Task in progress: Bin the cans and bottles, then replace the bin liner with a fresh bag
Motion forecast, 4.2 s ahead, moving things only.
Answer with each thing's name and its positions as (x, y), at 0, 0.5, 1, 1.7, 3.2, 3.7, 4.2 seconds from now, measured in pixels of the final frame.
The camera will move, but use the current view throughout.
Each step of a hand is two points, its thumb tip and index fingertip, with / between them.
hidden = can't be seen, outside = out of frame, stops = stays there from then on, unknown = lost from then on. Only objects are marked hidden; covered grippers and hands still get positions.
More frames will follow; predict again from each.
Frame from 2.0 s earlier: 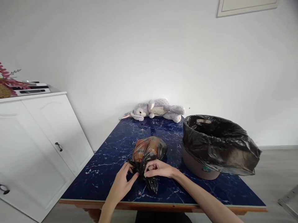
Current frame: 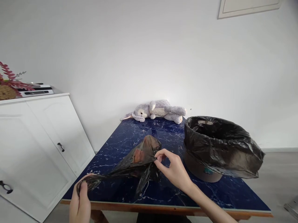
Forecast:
black plastic bag: (141, 162) (140, 168) (145, 175) (147, 174) (145, 171) stops
left hand: (84, 181)/(91, 176) (127, 198)/(135, 183) (127, 191)/(135, 179) (130, 179)/(128, 167) unknown
right hand: (155, 159)/(155, 159) (156, 167)/(157, 171) (156, 203)/(154, 201) (169, 179)/(165, 161) (171, 182)/(175, 158) stops

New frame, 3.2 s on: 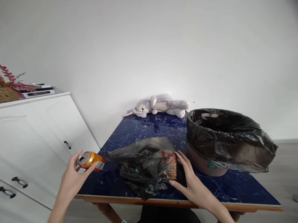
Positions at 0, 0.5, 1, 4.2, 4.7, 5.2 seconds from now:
black plastic bag: (146, 167) (146, 167) (148, 166) (146, 175) (142, 176) (146, 180)
orange soda can: hidden hidden hidden hidden (144, 192) (79, 157)
right hand: (173, 177)/(177, 153) (173, 177)/(177, 153) (173, 177)/(177, 153) (175, 174)/(175, 182) (177, 172)/(183, 183) (178, 170)/(182, 180)

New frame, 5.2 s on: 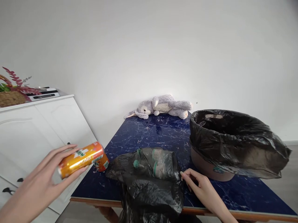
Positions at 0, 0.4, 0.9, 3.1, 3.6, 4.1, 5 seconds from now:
black plastic bag: (148, 184) (147, 183) (146, 182) (150, 183) (142, 185) stops
orange soda can: (80, 160) (115, 142) (110, 149) stops
clear bottle with teal cap: (153, 169) (153, 169) (153, 169) (154, 179) (125, 160) (97, 141) (118, 138)
left hand: (84, 163)/(81, 146) (116, 147)/(116, 133) (115, 154)/(118, 137) (142, 185)/(141, 167) unknown
right hand: (182, 174)/(186, 184) (181, 174)/(185, 184) (180, 174)/(184, 184) (176, 201)/(174, 165) (179, 182)/(175, 179) (181, 178)/(179, 177) (179, 179)/(177, 180)

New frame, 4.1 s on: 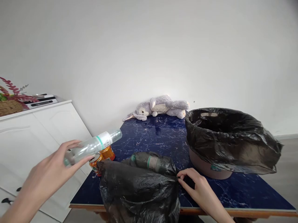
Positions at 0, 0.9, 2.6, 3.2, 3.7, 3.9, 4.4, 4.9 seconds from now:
black plastic bag: (141, 189) (140, 188) (141, 192) (145, 188) (152, 191) (153, 192) (148, 196) (148, 197)
clear bottle with teal cap: (95, 146) (116, 142) stops
clear bottle with teal cap: (150, 162) (150, 162) (150, 162) (149, 167) (158, 174) (160, 181) (138, 165) (126, 156)
left hand: (86, 155)/(77, 145) (115, 142)/(115, 128) (136, 187)/(140, 176) (145, 172)/(146, 156) (152, 181)/(154, 163) (152, 185)/(157, 167) unknown
right hand: (180, 179)/(177, 178) (178, 180)/(176, 181) (179, 182)/(177, 181) (178, 180)/(176, 179) (186, 170)/(181, 160) (181, 174)/(179, 178) (187, 169)/(185, 172) (185, 171)/(184, 173)

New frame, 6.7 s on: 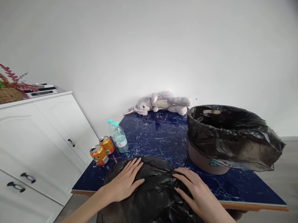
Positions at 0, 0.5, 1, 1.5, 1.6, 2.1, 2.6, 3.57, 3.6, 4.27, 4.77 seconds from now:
black plastic bag: (151, 190) (153, 187) (155, 185) (161, 182) (160, 182) (158, 182) (152, 177) (151, 168) (151, 168) (151, 166) (150, 172)
left hand: (141, 182)/(145, 163) (151, 179)/(155, 160) (157, 175)/(161, 159) (147, 184)/(154, 170) (142, 206)/(149, 179) (121, 198)/(137, 188) unknown
right hand: (176, 187)/(170, 175) (185, 171)/(182, 163) (181, 175)/(181, 165) (186, 180)/(183, 167) (182, 185)/(177, 173) (181, 215)/(173, 176) (192, 192)/(180, 179) (172, 172)/(170, 158) (170, 173)/(169, 158) (171, 175)/(168, 160) (148, 202)/(140, 176)

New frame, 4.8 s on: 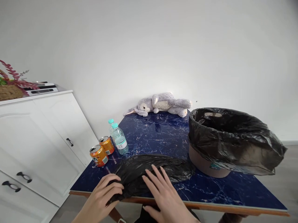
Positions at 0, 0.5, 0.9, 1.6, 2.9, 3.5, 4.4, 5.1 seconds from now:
black plastic bag: (150, 173) (161, 177) (175, 173) (178, 173) (172, 178) (171, 169) (170, 168) (170, 138)
left hand: (118, 193)/(121, 197) (144, 198)/(149, 204) (170, 186)/(174, 166) (174, 184)/(177, 163) (163, 201)/(166, 170) (159, 166)/(167, 155) (152, 177)/(154, 159) (136, 171)/(134, 157)
right hand: (148, 204)/(140, 177) (170, 175)/(157, 165) (188, 175)/(184, 164) (175, 189)/(181, 170) (185, 197)/(174, 185) (174, 188)/(171, 168) (166, 202)/(167, 177) (160, 147)/(167, 142)

